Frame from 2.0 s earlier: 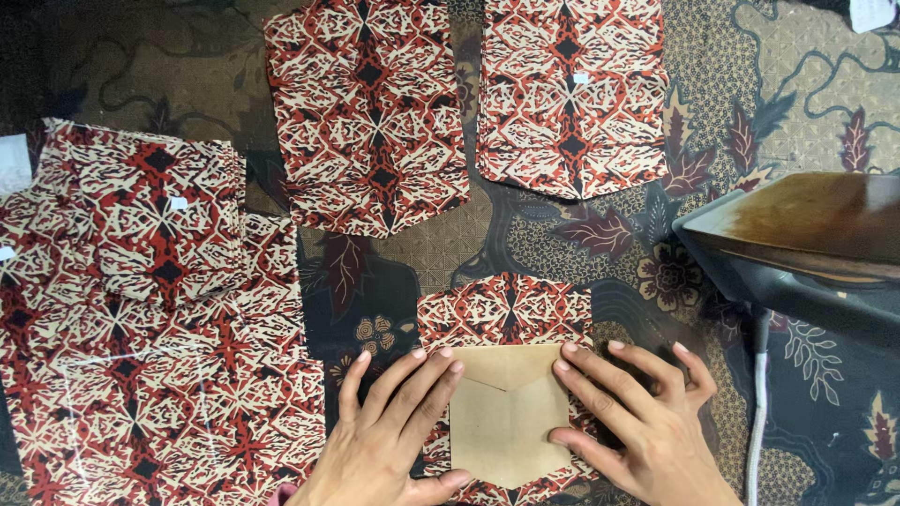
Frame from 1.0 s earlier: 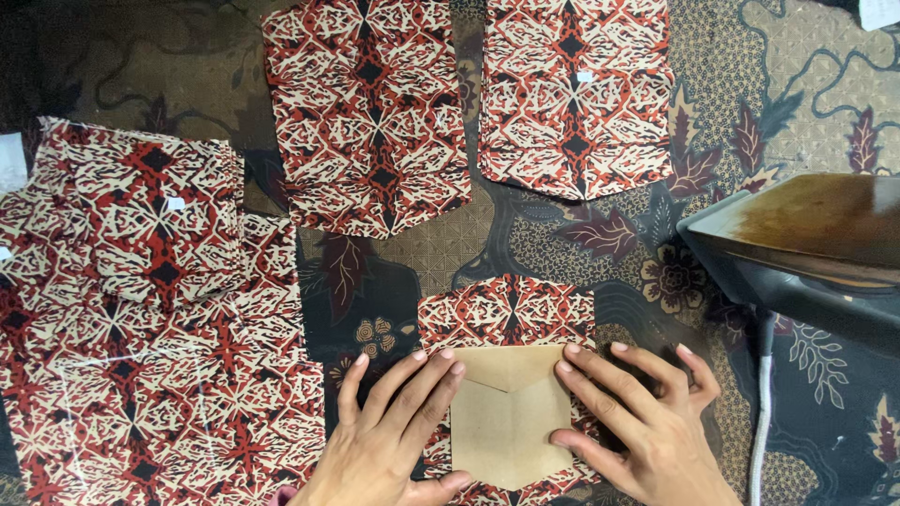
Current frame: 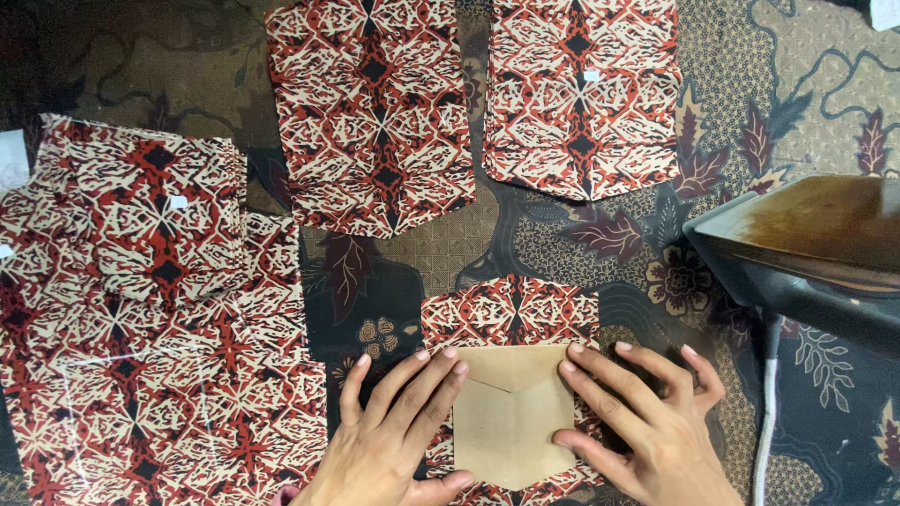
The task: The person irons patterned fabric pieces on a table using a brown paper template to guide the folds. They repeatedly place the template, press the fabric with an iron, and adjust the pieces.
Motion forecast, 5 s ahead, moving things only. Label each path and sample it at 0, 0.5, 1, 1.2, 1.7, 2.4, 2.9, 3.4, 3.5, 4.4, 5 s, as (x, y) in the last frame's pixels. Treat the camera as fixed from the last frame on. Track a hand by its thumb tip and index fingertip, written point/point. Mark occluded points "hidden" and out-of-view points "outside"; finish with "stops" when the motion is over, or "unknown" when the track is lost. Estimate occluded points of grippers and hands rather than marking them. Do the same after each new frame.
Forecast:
brown paper pocket template: (513, 415) (513, 413) (510, 401) (509, 399) (510, 395) (513, 395) (514, 396) (516, 393) (516, 391) (517, 375) (521, 385)
left hand: (471, 481)/(454, 370) (471, 478)/(453, 367) (469, 468)/(450, 358) (464, 465)/(455, 356) (464, 457)/(455, 350) (463, 455)/(457, 349) (466, 455)/(457, 350) (471, 429)/(461, 345) (469, 428)/(459, 351) (468, 418)/(523, 330) (459, 416)/(527, 327)
right hand: (559, 441)/(568, 366) (557, 437)/(567, 362) (554, 431)/(564, 357) (552, 430)/(572, 347) (551, 423)/(579, 336) (552, 424)/(580, 338) (552, 426)/(582, 338) (556, 424)/(565, 381) (557, 422)/(566, 381) (558, 319)/(554, 271) (697, 361)/(757, 357)

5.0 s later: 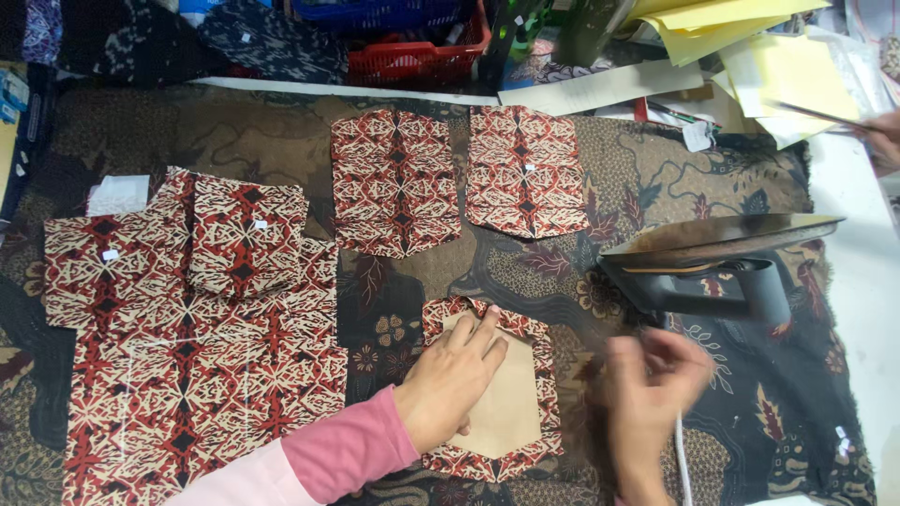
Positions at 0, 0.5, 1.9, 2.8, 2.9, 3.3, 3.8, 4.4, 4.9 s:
grey clothes iron: (706, 267) (594, 321) (747, 269) (747, 269) (747, 269) (747, 269) (727, 241) (550, 311) (575, 316)
left hand: (450, 429)/(499, 337) (457, 422)/(497, 338) (466, 430)/(495, 346) (481, 300)/(479, 291) (484, 303)/(481, 296) (500, 353)/(490, 305) (500, 352)/(490, 308) (486, 397)/(471, 341) (480, 419)/(466, 359)
right hand: (616, 337)/(649, 326) (587, 317)/(625, 303) (521, 362)/(513, 311) (519, 354)/(505, 305) (520, 353)/(505, 304) (515, 350)/(516, 311) (737, 261)/(760, 245) (514, 321)/(549, 297) (550, 327)/(578, 302)

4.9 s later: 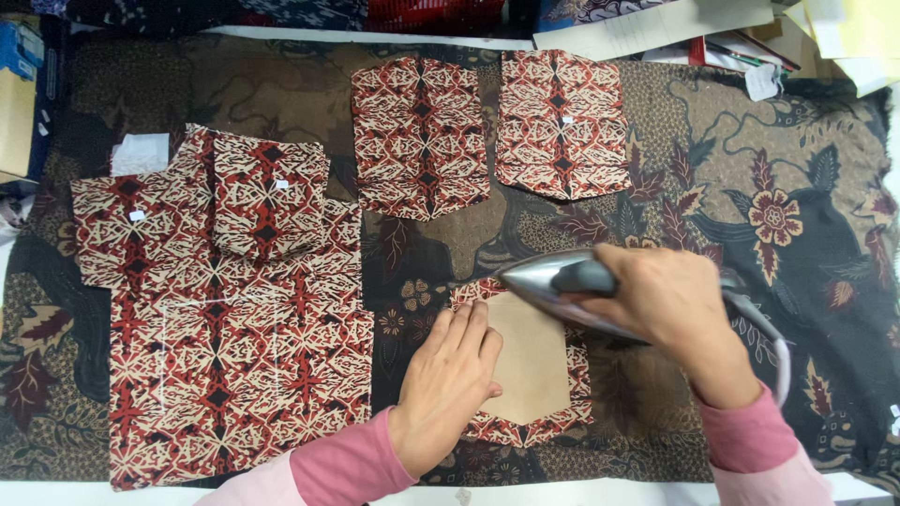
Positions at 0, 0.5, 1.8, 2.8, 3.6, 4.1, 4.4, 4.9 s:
grey clothes iron: (602, 290) (774, 238) (774, 238) (696, 288) (603, 322) (760, 238) stops
brown paper pocket template: (526, 360) (523, 355) (507, 377) (534, 382) (528, 380) (534, 374) (534, 382) (525, 387)
red patterned fabric pocket piece: (523, 360) (522, 353) (516, 375) (525, 380) (517, 375) (518, 369) (518, 372) (508, 371)
left hand: (497, 391)/(485, 329) (496, 384)/(485, 324) (478, 330)/(482, 317) (496, 386)/(501, 342) (491, 378)/(499, 354) (503, 374)/(527, 337) (500, 392)/(550, 335) (509, 383)/(582, 323)
right hand: (574, 299)/(605, 275) (752, 284)/(774, 291) (520, 341)/(521, 328) (700, 305)/(729, 292) (577, 323)/(620, 306) (730, 297)/(747, 283) (563, 383)/(618, 340) (551, 383)/(563, 351)

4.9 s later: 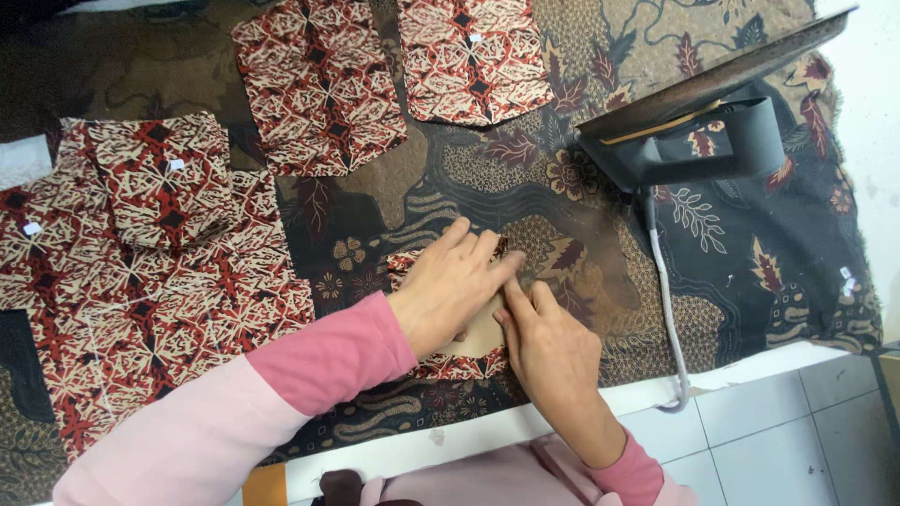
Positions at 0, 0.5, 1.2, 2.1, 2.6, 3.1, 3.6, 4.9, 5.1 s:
grey clothes iron: (692, 124) (692, 124) (586, 308) (547, 246) (537, 232) (537, 232) (537, 232) (617, 310) (594, 322)
brown paper pocket template: (475, 323) (480, 320) (477, 326) (474, 325) (452, 306) (452, 306) (452, 308) (449, 301) (449, 299)
left hand: (461, 322)/(523, 249) (453, 331)/(498, 257) (450, 337)/(489, 251) (448, 336)/(476, 293) (484, 378)/(485, 357) (489, 366)/(490, 347) (492, 360)/(492, 346) (464, 348)/(491, 337) (465, 348)/(490, 335)
right hand: (501, 315)/(509, 280) (562, 306)/(602, 268) (551, 297)/(608, 296) (517, 258)/(550, 234) (509, 372)/(514, 333) (515, 358)/(513, 344) (526, 355)/(514, 331) (593, 342)/(628, 305) (576, 370)/(599, 329)

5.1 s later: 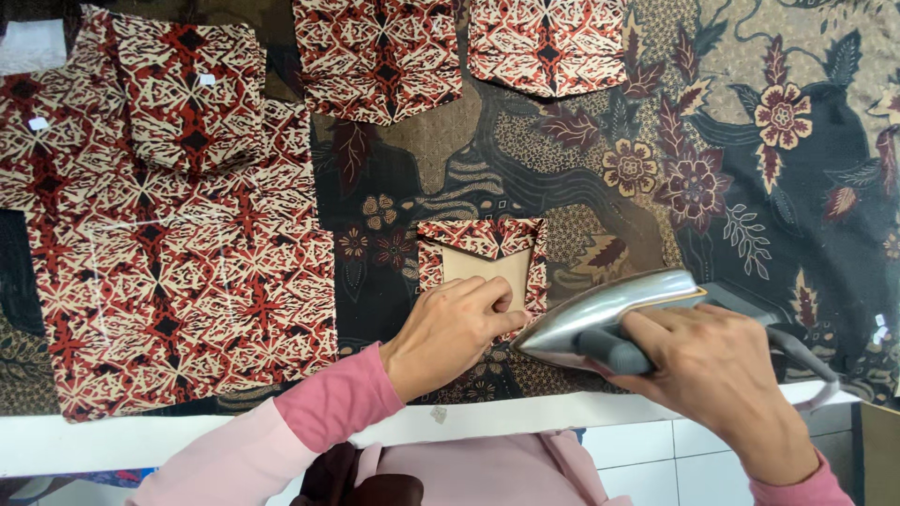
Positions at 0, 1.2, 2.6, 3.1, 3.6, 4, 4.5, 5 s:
grey clothes iron: (633, 326) (602, 351) (759, 169) (737, 147) (737, 147) (737, 147) (737, 147) (745, 162)
brown paper pocket template: (487, 274) (494, 284) (507, 253) (501, 261) (498, 257) stops
red patterned fabric pocket piece: (484, 280) (486, 282) (498, 249) (494, 260) (492, 256) stops
left hand: (494, 328)/(524, 321) (496, 332)/(485, 316) (450, 265)/(440, 233) (445, 305)/(453, 288) (465, 332)/(463, 313) (451, 317)/(466, 294) (443, 306)/(493, 298) (444, 305)/(494, 297)
right hand: (604, 371)/(640, 336) (572, 396)/(609, 364) (777, 192)/(778, 187) (575, 303)/(578, 294) (493, 372)/(531, 292) (529, 310)/(529, 291) (535, 294)/(538, 276) (752, 201)/(773, 189)

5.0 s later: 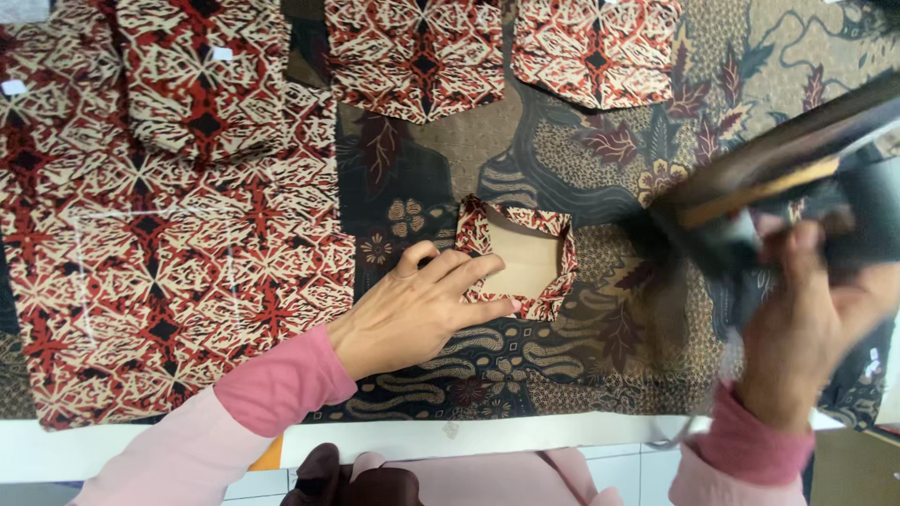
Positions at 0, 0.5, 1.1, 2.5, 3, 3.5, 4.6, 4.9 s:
grey clothes iron: (787, 190) (585, 339) (537, 333) (839, 182) stops
brown paper pocket template: (522, 263) (516, 263) (512, 262) (534, 310) (467, 195) (438, 191) stops
red patterned fabric pocket piece: (516, 260) (510, 261) (505, 262) (522, 300) (519, 298) (536, 303) (535, 309) (539, 313)
left hand: (457, 312)/(510, 307) (448, 309)/(503, 276) (415, 259)/(427, 220) (485, 244)/(484, 228) (461, 225)/(464, 174) (498, 234)/(523, 216) (560, 283)/(577, 263) (557, 301)/(578, 279)
right hand: (793, 232)/(814, 220) (564, 368)/(608, 343) (508, 361)/(553, 338) (584, 313)/(615, 261) (562, 248)/(569, 231) (547, 261)/(547, 236) (607, 294)/(608, 268) (616, 287)/(613, 255)

